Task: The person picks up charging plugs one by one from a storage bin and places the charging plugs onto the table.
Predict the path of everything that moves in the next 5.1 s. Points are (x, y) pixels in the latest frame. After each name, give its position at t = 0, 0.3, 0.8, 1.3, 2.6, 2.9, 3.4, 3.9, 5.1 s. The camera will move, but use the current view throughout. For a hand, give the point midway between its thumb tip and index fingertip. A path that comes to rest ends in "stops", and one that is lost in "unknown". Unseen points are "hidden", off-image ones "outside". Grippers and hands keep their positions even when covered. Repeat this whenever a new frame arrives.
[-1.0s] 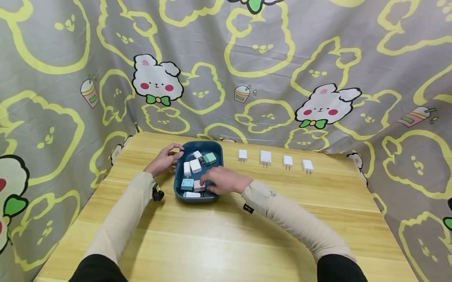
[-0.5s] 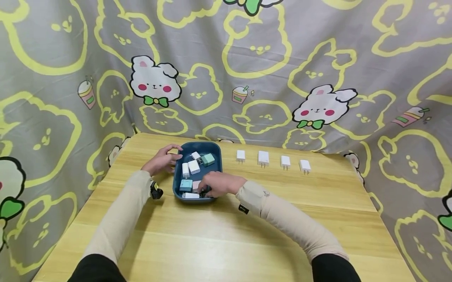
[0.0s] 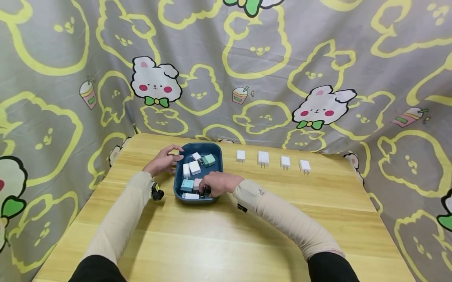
black charging plug: (206, 191) (206, 191) (206, 191) (208, 189) (216, 169) (220, 167) (230, 164) (240, 166) (239, 176)
right hand: (205, 196) (205, 195) (205, 194) (206, 192) (215, 171) (218, 169) (229, 166) (240, 168) (241, 177)

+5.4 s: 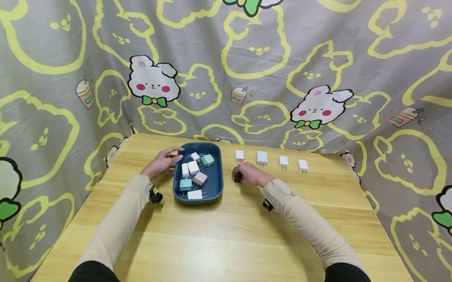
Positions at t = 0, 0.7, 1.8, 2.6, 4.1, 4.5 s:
right hand: (239, 178) (239, 174) (210, 170) (198, 178) (201, 183) (202, 178)

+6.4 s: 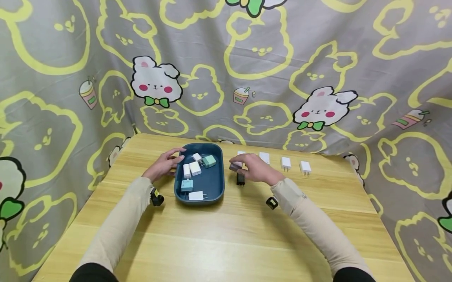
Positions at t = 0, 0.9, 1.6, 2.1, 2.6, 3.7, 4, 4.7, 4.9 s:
pink charging plug: (236, 166) (255, 174) (262, 179) stops
right hand: (234, 167) (254, 174) (262, 181) (266, 183) (257, 172) (203, 185) (197, 192) (196, 198) (196, 198)

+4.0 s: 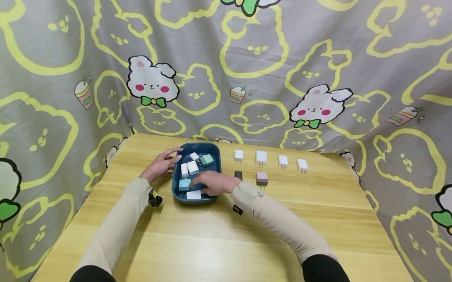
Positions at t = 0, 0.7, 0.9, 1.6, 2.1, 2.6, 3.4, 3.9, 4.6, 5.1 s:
white charging plug: (194, 195) (193, 195) (195, 195) (199, 192) (203, 181) (211, 173) (237, 170) (257, 171) (277, 176) (283, 179)
right hand: (195, 191) (193, 198) (193, 197) (197, 195) (200, 183) (208, 174) (235, 172) (256, 172) (275, 176) (282, 179)

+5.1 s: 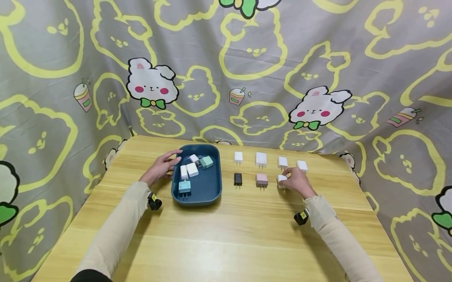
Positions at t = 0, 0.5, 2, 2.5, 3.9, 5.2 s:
right hand: (282, 181) (284, 180) (215, 168) (189, 179) (183, 191) (189, 193)

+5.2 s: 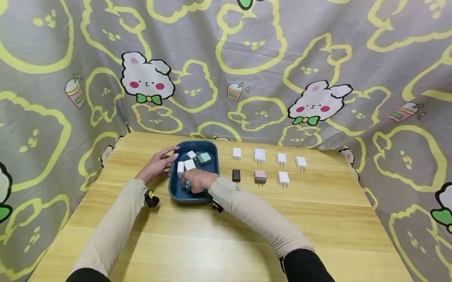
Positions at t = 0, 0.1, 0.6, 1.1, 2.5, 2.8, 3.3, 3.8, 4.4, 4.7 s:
light blue charging plug: (188, 185) (189, 185) (193, 182) (197, 173) (247, 167) (260, 167) (276, 171) (288, 171) (299, 176) (302, 178)
right hand: (187, 190) (187, 190) (191, 187) (196, 178) (244, 170) (255, 169) (275, 173) (288, 172) (300, 177) (303, 179)

